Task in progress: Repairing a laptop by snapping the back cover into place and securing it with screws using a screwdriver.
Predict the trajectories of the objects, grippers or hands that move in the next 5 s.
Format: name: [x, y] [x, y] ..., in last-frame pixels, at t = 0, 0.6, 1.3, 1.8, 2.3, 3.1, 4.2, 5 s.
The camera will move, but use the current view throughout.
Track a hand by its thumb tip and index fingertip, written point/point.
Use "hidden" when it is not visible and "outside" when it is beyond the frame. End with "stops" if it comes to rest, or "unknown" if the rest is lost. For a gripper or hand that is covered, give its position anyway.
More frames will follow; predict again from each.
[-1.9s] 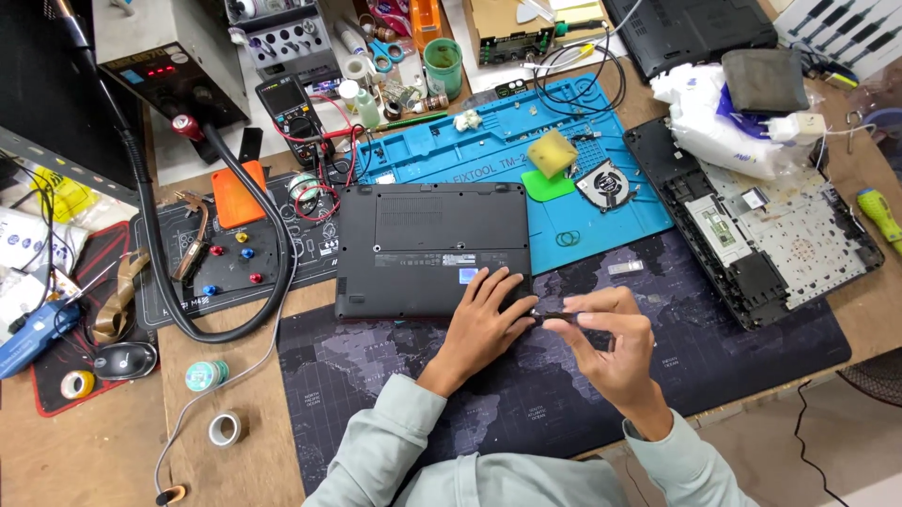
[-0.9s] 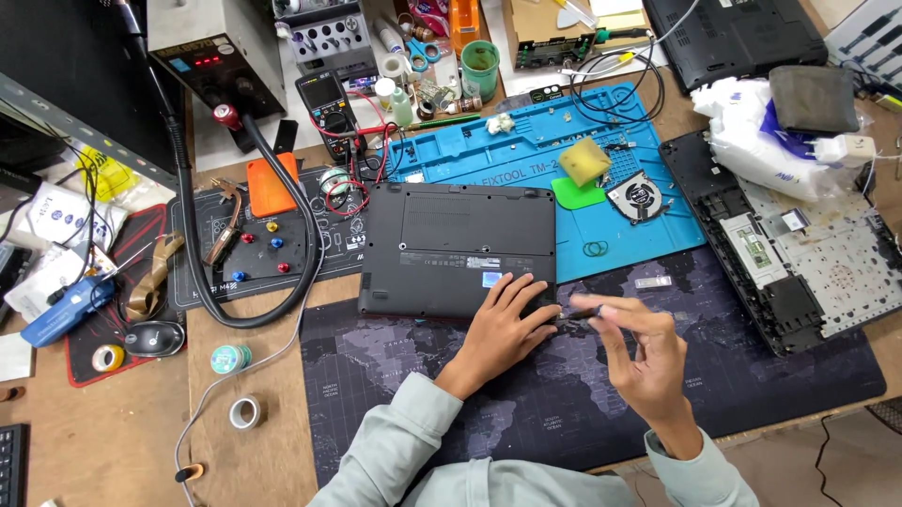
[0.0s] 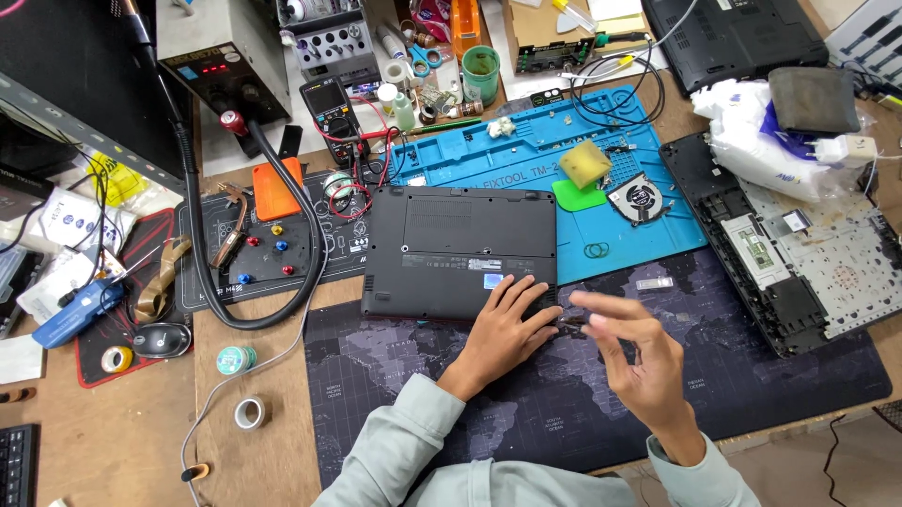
thin black precision screwdriver: [576, 323] [569, 313] [520, 211] [531, 217] stops
left hand: [556, 326]/[558, 310] [557, 327]/[556, 310] [490, 266]/[485, 235] [480, 162]/[472, 144] [487, 148]/[479, 135] [486, 150]/[473, 119] [488, 148]/[488, 141] [481, 144]/[485, 140]
right hand: [591, 332]/[594, 325] [572, 319]/[595, 305] [517, 219]/[511, 205] [530, 220]/[520, 213] stops

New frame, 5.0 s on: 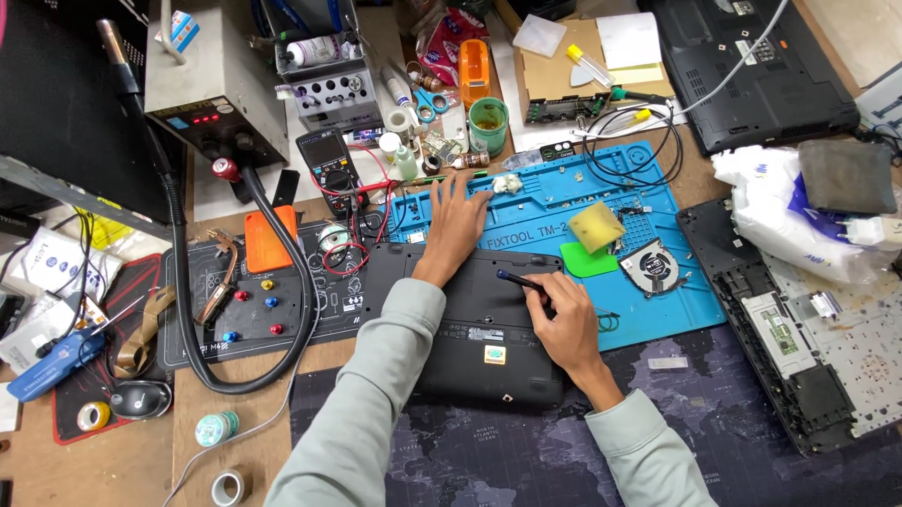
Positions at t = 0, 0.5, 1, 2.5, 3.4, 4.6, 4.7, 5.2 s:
thin black precision screwdriver: [534, 286] [534, 286] [535, 286] [520, 273] stops
left hand: [484, 202]/[489, 196] [484, 187]/[483, 190] [481, 210]/[478, 211] [428, 293]/[441, 286] [431, 294]/[447, 292] stops
right hand: [531, 289]/[523, 281] [531, 289]/[524, 281] [531, 291]/[523, 283] [548, 268]/[546, 262] stops

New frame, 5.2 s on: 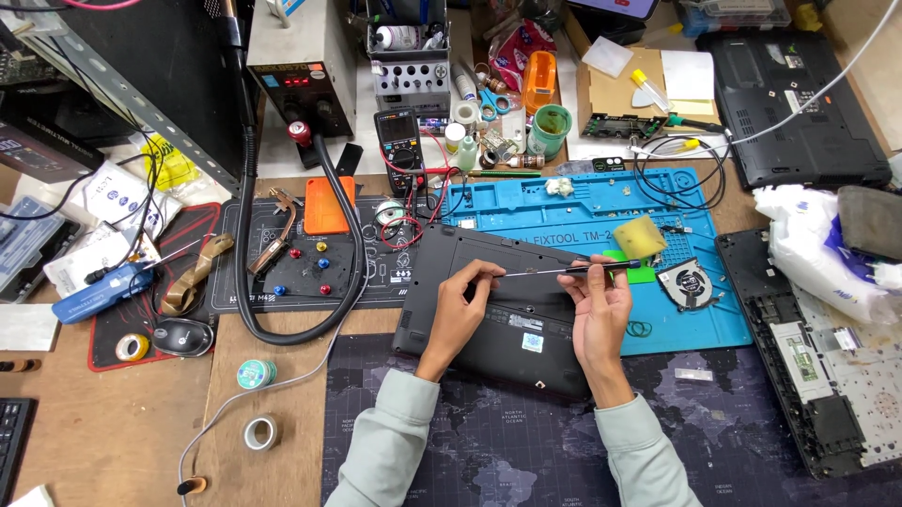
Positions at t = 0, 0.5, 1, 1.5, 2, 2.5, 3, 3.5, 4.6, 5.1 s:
thin black precision screwdriver: [569, 270] [570, 272] [570, 271] [571, 271] [570, 271] [571, 271] [571, 271] [582, 274] [645, 311] [648, 312]
tiny screw: [503, 275] [504, 275] [504, 275] [504, 273] [499, 274] [496, 273] [496, 274] [507, 276] [621, 323] hidden
left hand: [487, 277]/[506, 275] [486, 276]/[505, 276] [486, 277]/[505, 277] [488, 277]/[507, 275] [489, 273]/[503, 268] [490, 272]/[495, 274] [491, 270]/[493, 275] [470, 262]/[474, 242] [589, 315]/[601, 282] [589, 317]/[603, 282]
right hand: [599, 266]/[596, 259] [598, 267]/[598, 266] [596, 267]/[595, 262] [595, 266]/[593, 262] [596, 266]/[595, 262] [599, 266]/[597, 261] [598, 266]/[597, 265] [613, 275]/[627, 258] [657, 312]/[676, 291] [654, 310]/[676, 302]

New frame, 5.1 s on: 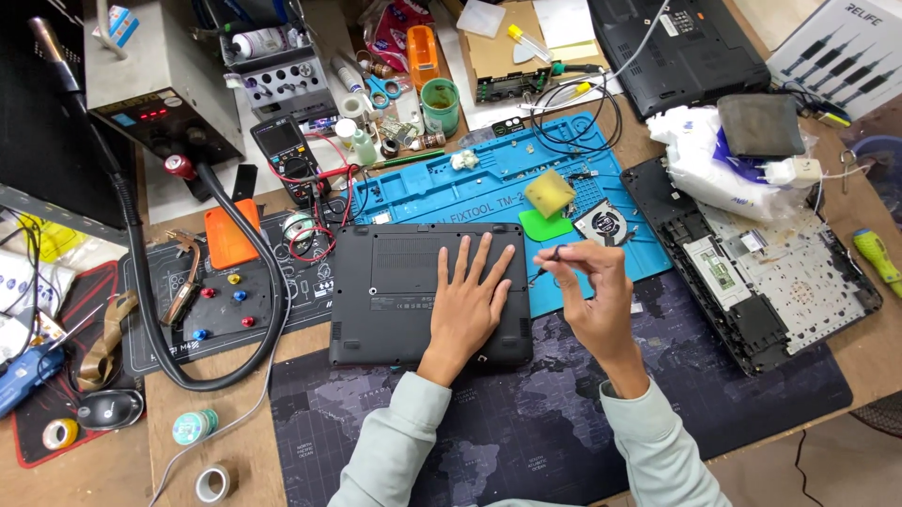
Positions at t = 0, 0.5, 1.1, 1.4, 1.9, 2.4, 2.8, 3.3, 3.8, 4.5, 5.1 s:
black laptop with blue sticker: [431, 293] [431, 293] [431, 293] [431, 293] [431, 293] [431, 293] [432, 295] [434, 298] [425, 312] [384, 310] [383, 307]
thin black precision screwdriver: [544, 268] [544, 270] [541, 271] [541, 267] [541, 274] [542, 273] [533, 249] [529, 273] [519, 274] [480, 272] [536, 241]
right hand: [550, 263]/[565, 251] [538, 267]/[563, 259] [562, 262]/[567, 256] [547, 262]/[552, 257] [557, 265]/[565, 260] [546, 266]/[558, 260] [529, 257]/[517, 221] [511, 278]/[531, 270] [500, 274]/[516, 288] [458, 271]/[474, 279] [573, 189]/[546, 245]

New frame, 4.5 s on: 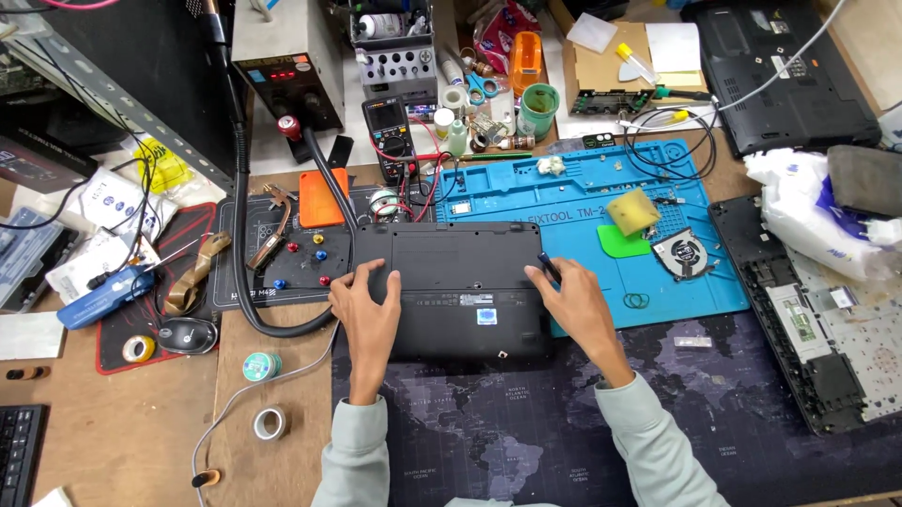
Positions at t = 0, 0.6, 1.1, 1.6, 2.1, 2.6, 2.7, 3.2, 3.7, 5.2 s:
thin black precision screwdriver: [552, 273] [628, 249] [621, 236] [623, 231] [604, 232] [548, 223] [550, 209] [592, 256] [528, 261] [524, 264]
left hand: [392, 272]/[383, 262] [467, 273]/[451, 254] [520, 198]/[518, 193] [516, 173]/[518, 167] [522, 165]/[522, 163] [458, 270]/[461, 266] [448, 275]/[454, 266] [437, 281]/[446, 270] [441, 279]/[451, 272] [445, 279]/[457, 274]
right hand: [532, 268]/[543, 279] [680, 205]/[635, 256] [660, 192]/[635, 240] [660, 189]/[634, 235] [619, 198]/[607, 243] [558, 222]/[547, 249] [550, 214]/[538, 223] [600, 253]/[599, 245] [562, 252]/[564, 250] [559, 254]/[562, 251]

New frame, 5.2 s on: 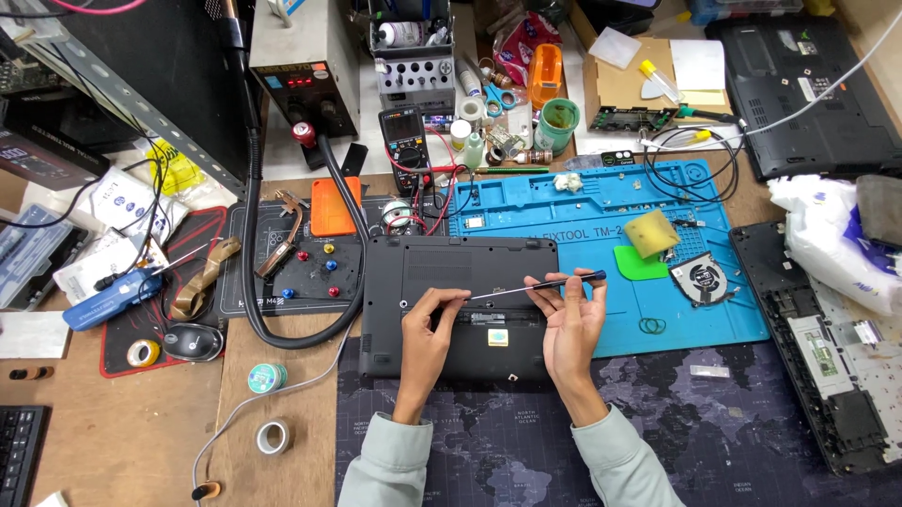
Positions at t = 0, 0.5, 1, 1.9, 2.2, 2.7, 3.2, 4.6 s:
black laptop with blue sticker: [461, 308] [461, 308] [462, 307] [440, 315] stops
thin black precision screwdriver: [540, 286] [537, 285] [518, 280] [386, 293] [378, 292] [382, 298] stops
tiny screw: [468, 299] [465, 298] [446, 313] hidden hidden hidden hidden hidden
left hand: [459, 299]/[472, 295] [461, 299]/[467, 282] [385, 303]/[376, 272] [379, 313]/[384, 279] [378, 313]/[385, 280] [379, 314]/[401, 291] [381, 314]/[401, 296] [385, 312]/[403, 299]
right hand: [577, 278]/[580, 274] [572, 277]/[576, 272] [541, 274]/[582, 244] [392, 294]/[395, 281] [382, 296]/[379, 286] [387, 290]/[391, 283] [392, 285]/[391, 277] [380, 305]/[383, 298]

